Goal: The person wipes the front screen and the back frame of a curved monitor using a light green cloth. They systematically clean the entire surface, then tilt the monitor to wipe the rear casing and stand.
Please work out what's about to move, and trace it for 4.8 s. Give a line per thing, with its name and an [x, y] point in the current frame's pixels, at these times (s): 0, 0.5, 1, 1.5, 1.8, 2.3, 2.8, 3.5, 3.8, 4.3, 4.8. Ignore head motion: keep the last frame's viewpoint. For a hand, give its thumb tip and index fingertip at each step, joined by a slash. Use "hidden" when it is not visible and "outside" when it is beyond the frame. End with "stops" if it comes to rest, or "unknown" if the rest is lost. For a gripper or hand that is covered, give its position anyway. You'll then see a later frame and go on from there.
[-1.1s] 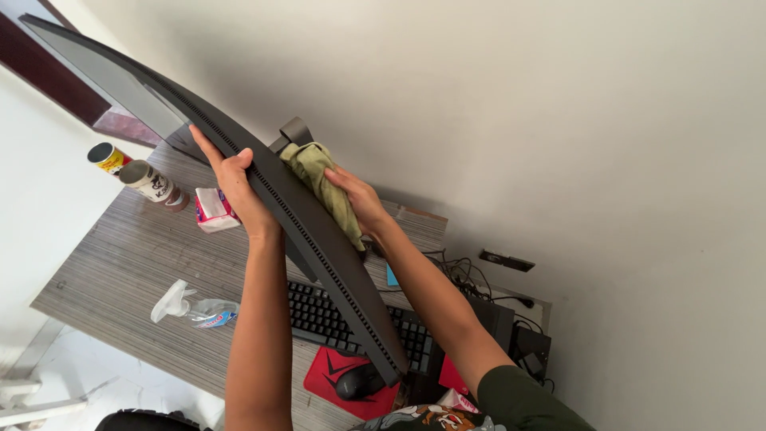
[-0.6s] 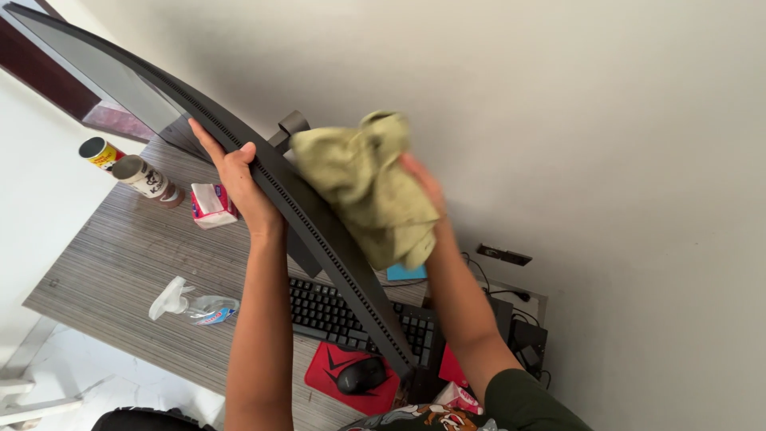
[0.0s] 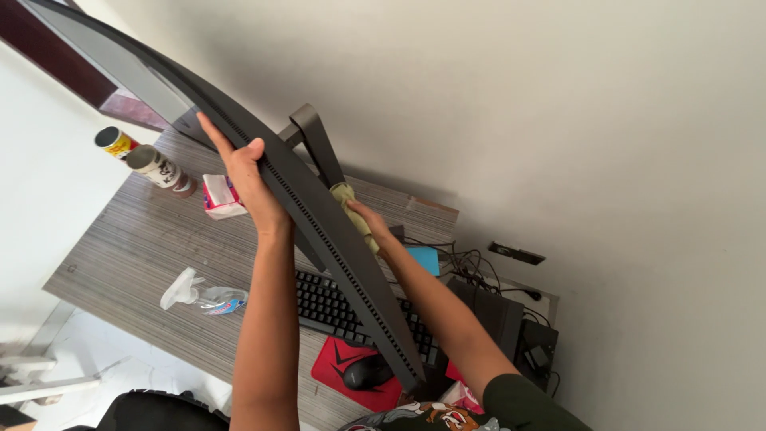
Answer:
light green cloth: [351, 210] [355, 208] [361, 196] [327, 87] [298, 119] [312, 119] [314, 123] [325, 132] [354, 76] [284, 119] [293, 127]
right hand: [341, 196]/[345, 200] [355, 192]/[353, 183] [378, 188]/[367, 177] [304, 106]/[294, 85] [292, 117]/[292, 111] [299, 81]/[296, 74] [305, 113]/[299, 97] [328, 145]/[326, 131] [357, 35]/[356, 27] [290, 133]/[286, 127] [301, 143]/[294, 136]

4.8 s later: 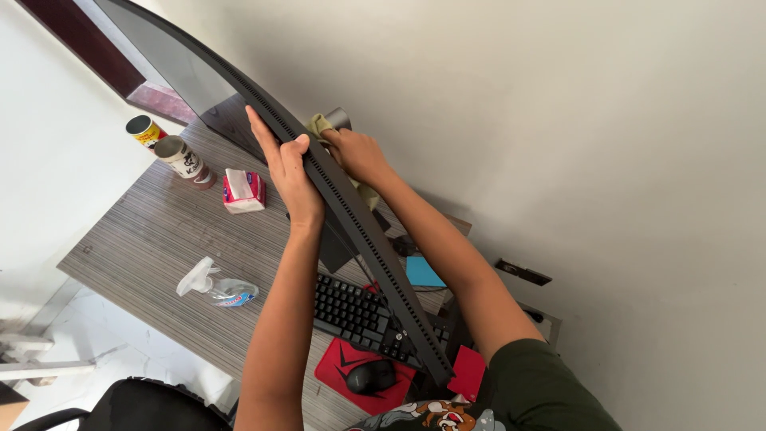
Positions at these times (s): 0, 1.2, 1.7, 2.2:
light green cloth: [323, 129] [316, 125] [373, 174] [344, 165]
right hand: [329, 145]/[324, 138] [323, 141]/[323, 137] [360, 147]/[367, 133] [316, 137]/[308, 132]

